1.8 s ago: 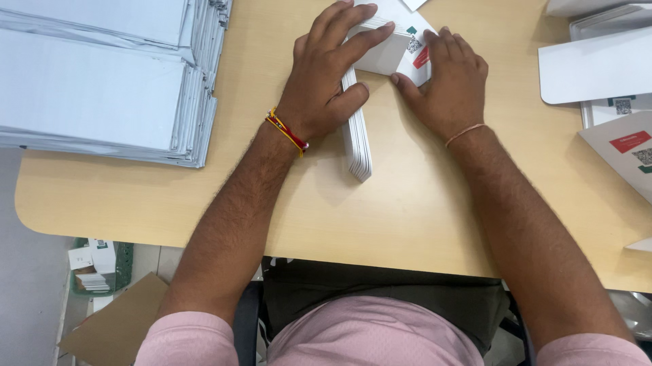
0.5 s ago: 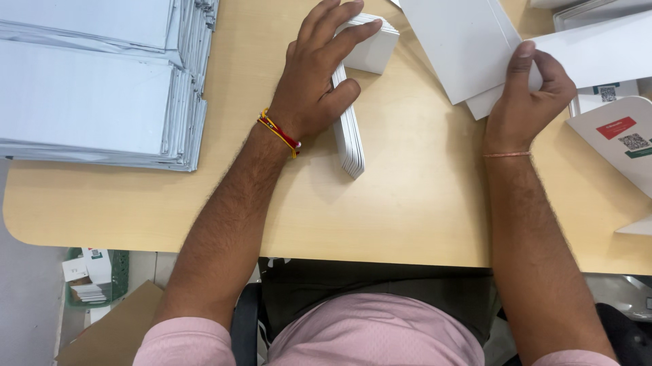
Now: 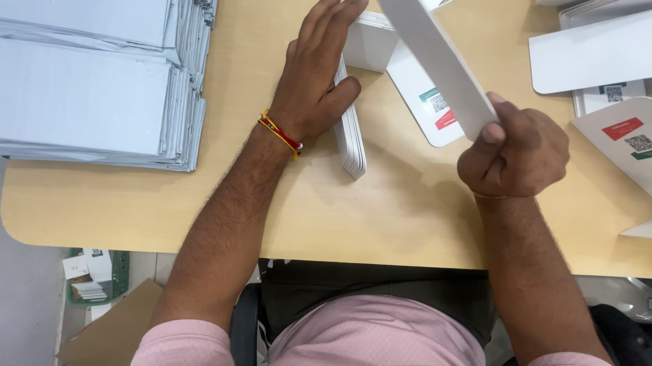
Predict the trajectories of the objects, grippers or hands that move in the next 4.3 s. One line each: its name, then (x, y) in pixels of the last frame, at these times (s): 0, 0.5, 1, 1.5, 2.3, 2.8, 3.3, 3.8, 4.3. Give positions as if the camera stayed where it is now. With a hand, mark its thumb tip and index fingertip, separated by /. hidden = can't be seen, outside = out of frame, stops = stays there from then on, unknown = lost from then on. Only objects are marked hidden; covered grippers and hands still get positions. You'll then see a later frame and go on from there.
folded white QR card: (433, 56) (406, 82) (380, 97) (378, 102) (354, 108) hidden hidden hidden hidden
folded white QR card: (426, 91) (426, 91) (426, 91) (426, 91) (426, 91) (426, 75) (450, 67) (422, 77) (376, 98)
left hand: (347, 88)/outside (352, 80)/(344, 1) (339, 79)/(346, 4) (339, 77)/(347, 5) (344, 84)/(368, 21) (342, 85)/(369, 20) (341, 85)/(365, 21) (342, 71)/(349, 11) (353, 63)/outside
right hand: (498, 120)/(499, 98) (473, 122)/(466, 113) (416, 145)/(402, 106) (399, 143)/(395, 75) (352, 191)/(354, 93) (414, 116)/(460, 62) (478, 69)/(470, 71) (468, 95)/(475, 74) (386, 131)/(380, 92)

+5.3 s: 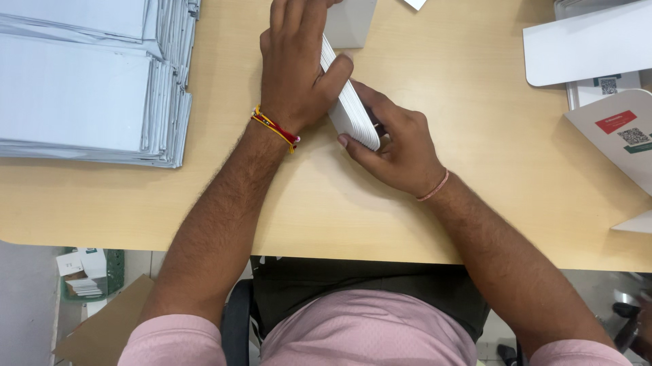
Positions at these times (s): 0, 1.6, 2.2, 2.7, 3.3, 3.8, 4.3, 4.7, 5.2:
thick stack of folded white cards: (339, 77) (317, 61) outside outside stops
bunch of flat white cards: hidden hidden outside outside outside (385, 75) (414, 70) (434, 66) (461, 38)
left hand: (339, 64)/(334, 4) (301, 75)/(278, 20) (371, 102)/(352, 101) (373, 101)/(354, 99) (370, 97)/(355, 94) (368, 86)/(371, 56) (371, 115)/(381, 43) (381, 140)/(398, 71) (443, 144)/(444, 78)
right hand: (342, 140)/(348, 82) (372, 133)/(388, 48) (314, 29)/outside outside (402, 10)/outside (370, 137)/(387, 77) (404, 123)/(456, 50) (420, 98)/(478, 33) (460, 73)/(455, 48)

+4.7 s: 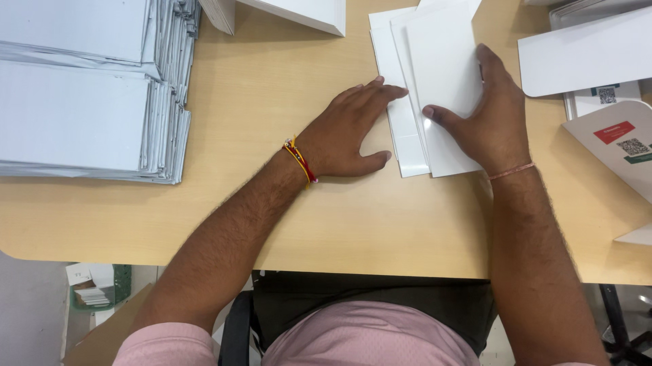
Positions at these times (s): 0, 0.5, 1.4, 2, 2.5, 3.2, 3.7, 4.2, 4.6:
bunch of flat white cards: (438, 91) (464, 63) (491, 63) stops
folded white QR card: (622, 148) (622, 148) (606, 119) (382, 119) (355, 116) (355, 115) (357, 116) (359, 119) (353, 124)
folded white QR card: (588, 56) (588, 56) (588, 56) (588, 56) (588, 56) (635, 57) (460, 104) (382, 119) (358, 126)
left hand: (386, 156)/(402, 90) (448, 160)/(447, 95) (422, 125)/(423, 99) (395, 95)/(366, 30) (362, 71)/(356, 37) (362, 68)/(355, 40) (362, 64)/(355, 39) (360, 61)/(356, 40) (365, 65)/(359, 48)
right hand: (424, 114)/(480, 51) (463, 89)/(458, 65) (547, 139)/(517, 147) (388, 189)/(402, 144) (508, 99)/(573, 57) (612, 87)/outside (468, 150)/(502, 98) (398, 161)/(410, 120) (336, 211)/(367, 122)

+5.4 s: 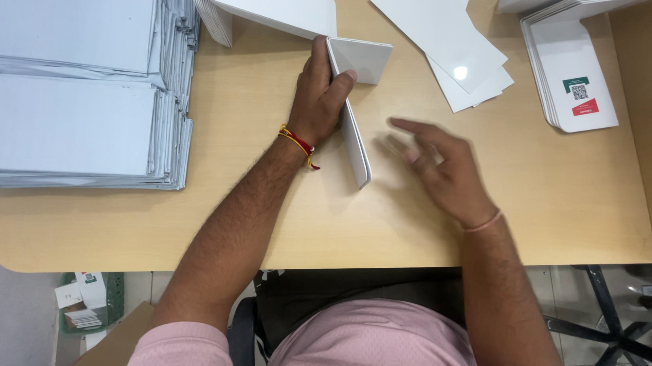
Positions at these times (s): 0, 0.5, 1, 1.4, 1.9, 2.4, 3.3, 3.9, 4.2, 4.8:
folded white QR card: (573, 75) (559, 75) (535, 79) (458, 84) (435, 109) (531, 83) (348, 130) (333, 123) hidden hidden
folded white QR card: hidden hidden (525, 79) (448, 84) (424, 112) (409, 127) stops
left hand: (349, 75)/(338, 52) (352, 74)/(339, 55) (355, 74)/(343, 56) (355, 69)/(340, 49) (353, 71)/(337, 48) (353, 72)/(338, 51) (335, 59)/(342, 58) (334, 58)/(337, 46) (344, 71)/(340, 62) (346, 68)/(336, 61)
right hand: (403, 152)/(397, 123) (536, 120)/(582, 99) (539, 103)/(536, 125) (471, 115)/(467, 129) (449, 143)/(454, 144) (533, 122)/(544, 162) (370, 170)/(378, 141) (322, 199)/(346, 115) (329, 193)/(338, 131) (399, 165)/(436, 125)

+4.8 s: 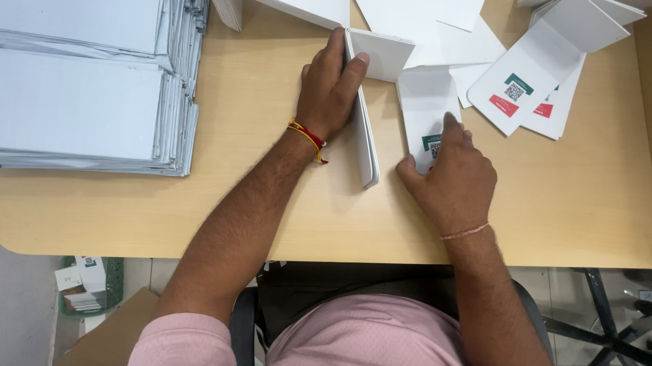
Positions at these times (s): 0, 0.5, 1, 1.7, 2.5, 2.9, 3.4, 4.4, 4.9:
folded white QR card: (430, 122) (470, 111) (374, 109) (366, 115) hidden hidden hidden hidden hidden
folded white QR card: (523, 77) (523, 77) (523, 77) (523, 77) (523, 74) (525, 78) (505, 95) (359, 115) (371, 115)
left hand: (363, 57)/(352, 50) (358, 55)/(350, 52) (341, 48)/(349, 48) (368, 68)/(356, 47) (361, 68)/(354, 48) (364, 67)/(355, 45) (365, 65)/(355, 49) (352, 51)/(354, 37) (366, 70)/(358, 30)
right hand: (412, 160)/(452, 121) (470, 144)/(486, 118) (386, 160)/(399, 112) (321, 173)/(368, 93) (466, 99)/(543, 56) (475, 117)/(516, 88) (508, 122)/(520, 100) (363, 151)/(371, 95) (380, 163)/(372, 91)

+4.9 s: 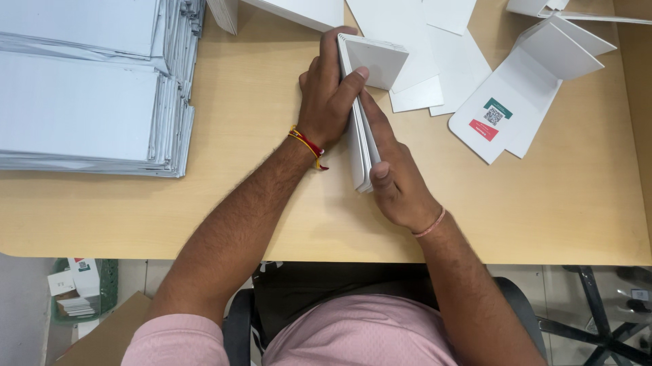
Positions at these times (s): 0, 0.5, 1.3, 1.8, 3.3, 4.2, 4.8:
folded white QR card: (504, 105) (504, 105) (503, 93) (526, 103) (365, 133) hidden hidden
folded white QR card: (527, 135) (527, 135) (527, 135) (527, 135) (527, 135) (527, 135) (512, 95)
left hand: (360, 72)/(352, 33) (348, 68)/(347, 30) (352, 68)/(348, 33) (353, 73)/(359, 20) (343, 71)/(377, 58) (355, 89)/(379, 68) (353, 92)/(372, 76)
right hand: (376, 163)/(367, 92) (330, 163)/(357, 96) (437, 119)/(520, 82) (530, 127)/(537, 91) (333, 149)/(363, 101) (351, 168)/(364, 113) (461, 128)/(516, 102)

